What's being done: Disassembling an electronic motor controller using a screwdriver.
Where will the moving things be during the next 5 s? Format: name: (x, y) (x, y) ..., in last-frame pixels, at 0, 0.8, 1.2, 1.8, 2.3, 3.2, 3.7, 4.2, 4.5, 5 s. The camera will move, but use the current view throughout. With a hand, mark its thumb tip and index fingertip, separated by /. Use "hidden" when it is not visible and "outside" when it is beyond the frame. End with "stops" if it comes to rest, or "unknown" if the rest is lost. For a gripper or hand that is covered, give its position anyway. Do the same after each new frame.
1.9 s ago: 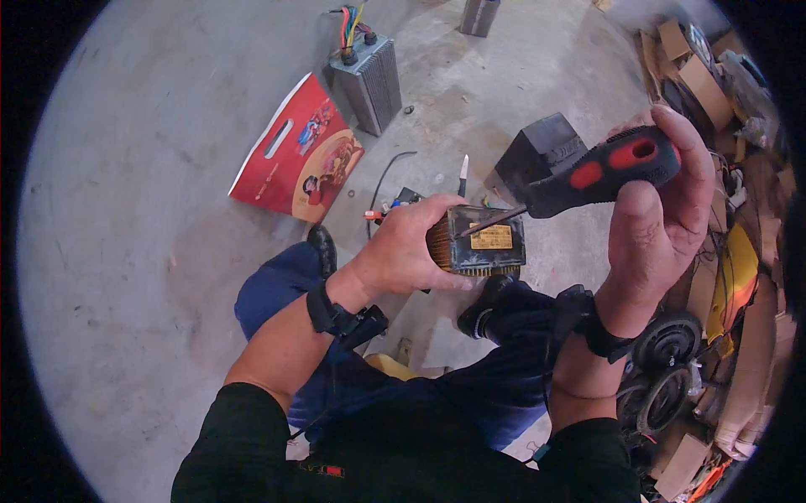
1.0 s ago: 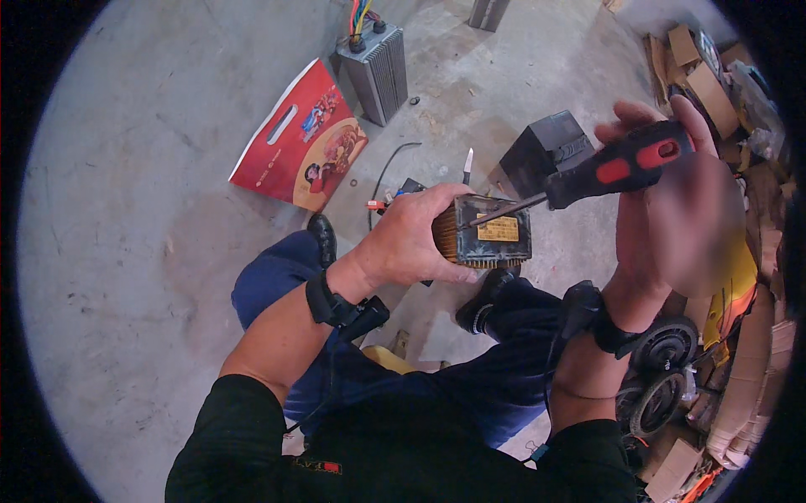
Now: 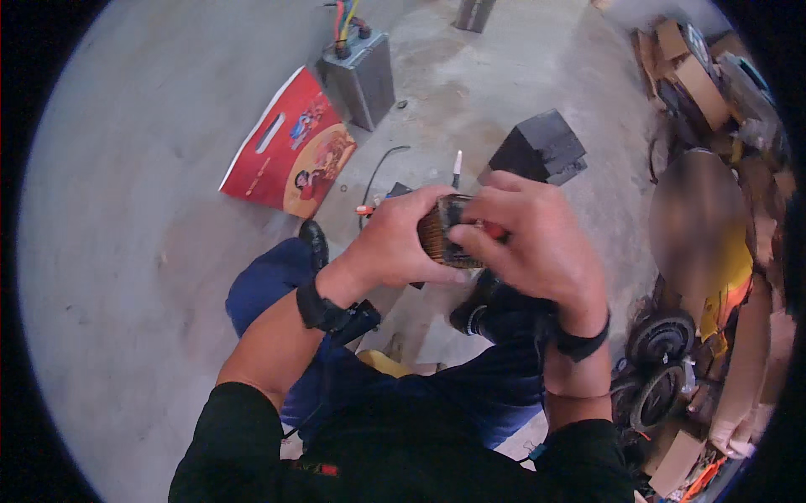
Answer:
black and red screwdriver: (495, 231) (543, 243) (544, 240) (542, 242) (542, 233) (562, 189) (603, 201) (596, 203) (575, 196) (579, 193)
gold finned motor controller housing: (441, 231) (409, 235) (407, 235) (400, 234) (400, 238) (437, 248) (442, 233) (448, 231) stops
black end cover with yellow label: (457, 224) hidden hidden hidden hidden (445, 233) (460, 222) (472, 223) stops
left hand: (459, 280)/(460, 198) (440, 274)/(440, 205) (440, 277)/(440, 206) (437, 277)/(434, 208) (438, 277)/(437, 216) (431, 285)/(421, 198) (439, 272)/(433, 189) (451, 274)/(445, 190) (453, 272)/(445, 184) (454, 267)/(449, 186)
right hand: (468, 235)/(479, 224) (442, 229)/(442, 221) (440, 232)/(441, 220) (439, 235)/(440, 220) (440, 241)/(446, 227) (560, 182)/(561, 176) (607, 156)/(603, 161) (700, 166)/(678, 155) (682, 148)/(657, 139) (682, 146)/(657, 137)

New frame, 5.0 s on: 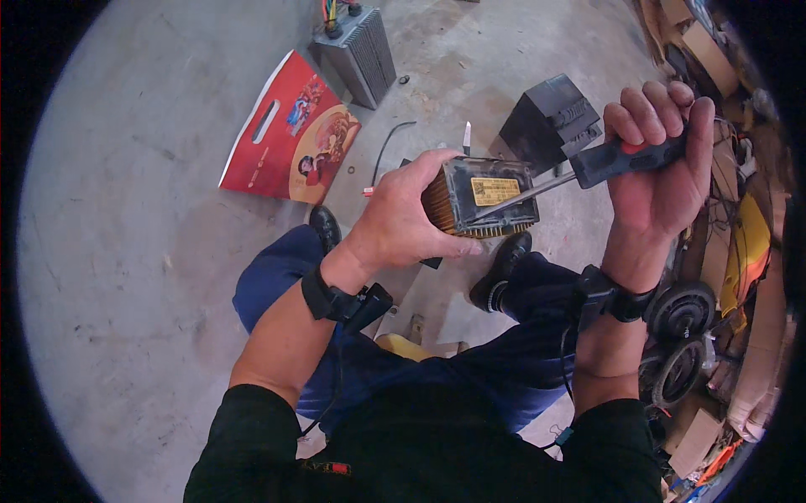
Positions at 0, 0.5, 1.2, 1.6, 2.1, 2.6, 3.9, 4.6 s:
black and red screwdriver: (604, 161) (601, 160) (606, 175) (611, 198) (609, 201) (610, 211) (610, 164) (606, 190)
gold finned motor controller housing: (469, 202) (470, 204) (473, 205) (473, 207) (476, 214) (477, 209) (476, 208) (481, 220)
black end cover with yellow label: (494, 192) (495, 194) (498, 196) (500, 197) (502, 205) (502, 199) (500, 198) (503, 212)
right hand: (711, 112)/(686, 100) (707, 109)/(681, 100) (735, 132)/(701, 106) (738, 198)/(702, 84) (685, 179)/(692, 79) (668, 271)/(712, 104) (676, 120)/(673, 77) (663, 189)/(674, 108)

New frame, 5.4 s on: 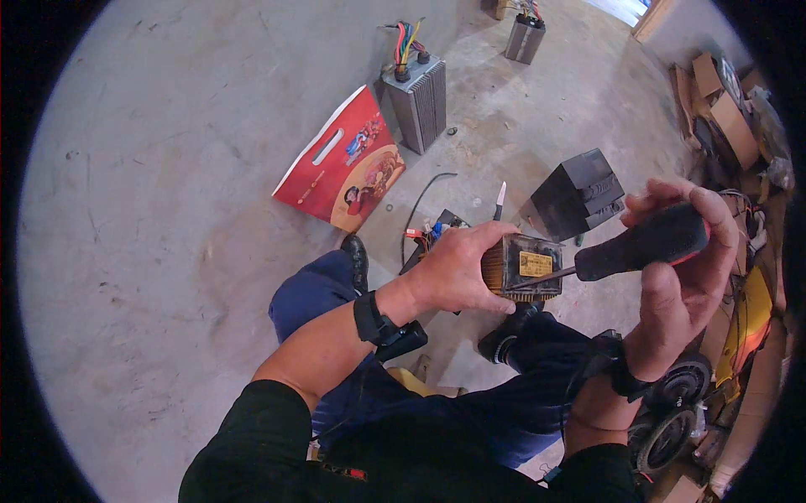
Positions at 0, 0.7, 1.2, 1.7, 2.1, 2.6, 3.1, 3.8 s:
right hand: (649, 269)/(698, 176) (663, 273)/(692, 181) (654, 284)/(693, 177) (651, 277)/(705, 182) (649, 274)/(705, 184) (663, 268)/(703, 174) (669, 243)/(713, 175) (674, 244)/(704, 164)

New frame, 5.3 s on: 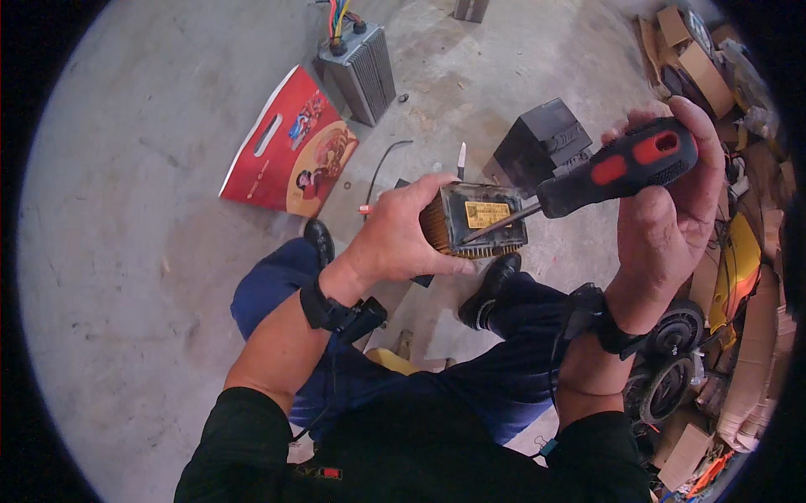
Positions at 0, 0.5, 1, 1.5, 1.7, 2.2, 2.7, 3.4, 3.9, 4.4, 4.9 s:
black and red screwdriver: (586, 180) (588, 183) (585, 182) (629, 223) (528, 233) (572, 253) (569, 149) (558, 184) (585, 196) (544, 207) (574, 167)
gold finned motor controller housing: (462, 224) (463, 223) (461, 223) (461, 222) (451, 220) (428, 218) (451, 229) (433, 230) (443, 227) (430, 228) (440, 241)
black end cover with yellow label: (486, 215) (485, 215) (485, 215) (485, 214) (476, 212) (463, 194) (463, 213) (439, 219) (456, 213) (474, 219) (524, 165)
left hand: (464, 268)/(454, 181) (463, 268)/(453, 184) (463, 265)/(454, 182) (463, 267)/(458, 182) (466, 262)/(462, 180) (456, 259)/(449, 183) (446, 267)/(435, 182) (428, 274)/(408, 188) (438, 264)/(429, 183) (433, 268)/(425, 188) (425, 286)/(423, 203)
right hand: (650, 201)/(674, 95) (661, 200)/(677, 85) (640, 184)/(660, 89) (684, 222)/(679, 145) (496, 243)/(507, 225) (451, 252)/(462, 243) (551, 154)/(549, 148) (556, 175)/(558, 170) (550, 159)/(548, 158) (514, 195)/(512, 191) (555, 161)/(557, 161)

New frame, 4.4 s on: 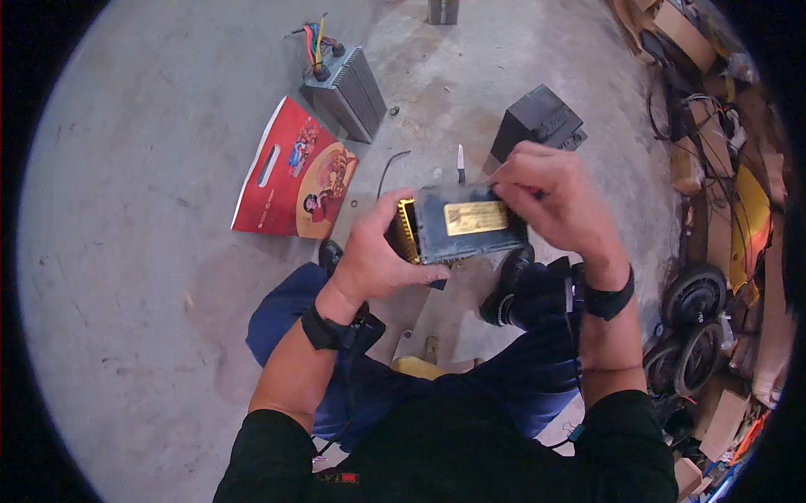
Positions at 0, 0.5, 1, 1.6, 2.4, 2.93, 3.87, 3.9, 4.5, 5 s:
black and red screwdriver: (539, 196) (567, 152) (568, 154) (567, 157) (557, 153) (553, 152) (547, 155) (548, 154) (561, 201) (550, 205)
gold finned motor controller housing: (435, 234) (445, 245) (442, 254) (441, 266) (440, 252) (396, 213) (372, 194) (373, 194) (373, 203) (399, 211)
black end cover with yellow label: (474, 219) (518, 157) (517, 160) (515, 163) (506, 163) (501, 160) (489, 154) (490, 155) (490, 145) (483, 147)
left hand: (443, 272)/(423, 196) (437, 290)/(422, 211) (435, 296)/(423, 223) (432, 310)/(419, 235) (429, 292)/(422, 220) (386, 251)/(366, 177) (342, 160)/(327, 140) (341, 161)/(327, 140) (360, 189)/(332, 148) (388, 224)/(362, 151)
right hand: (508, 190)/(505, 186) (547, 149)/(549, 148) (548, 154)/(546, 152) (548, 156)/(546, 151) (537, 155)/(535, 151) (534, 154)/(532, 150) (529, 156)/(525, 150) (530, 156)/(525, 151) (529, 154)/(524, 153) (521, 161)/(511, 158)

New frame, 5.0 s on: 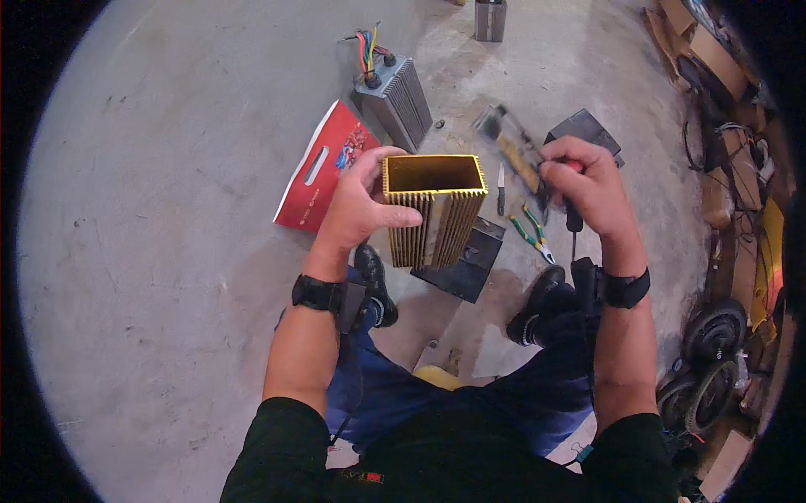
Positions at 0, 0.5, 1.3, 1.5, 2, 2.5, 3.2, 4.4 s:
black and red screwdriver: (574, 214) (572, 219) (568, 206) (570, 204) (568, 210) (550, 194) (589, 213) (602, 206)
gold finned motor controller housing: (433, 210) (431, 211) (430, 205) (429, 203) (432, 201) (422, 199) (449, 190) (495, 216)
black end cover with yellow label: (514, 156) (491, 185) (582, 98) (582, 97) (584, 103) (556, 84) (596, 124) (633, 122)
left hand: (422, 219)/(404, 153) (424, 221)/(411, 154) (420, 221)/(404, 154) (419, 220)/(403, 152) (415, 211)/(404, 151) (394, 180)/(402, 136) (428, 181)/(422, 129) (477, 252)/(478, 187)
right hand: (548, 171)/(540, 168) (528, 183)/(524, 182) (595, 141)/(575, 134) (597, 139)/(576, 132) (587, 150)/(572, 137) (559, 138)/(549, 114) (601, 143)/(585, 113) (629, 151)/(619, 134)

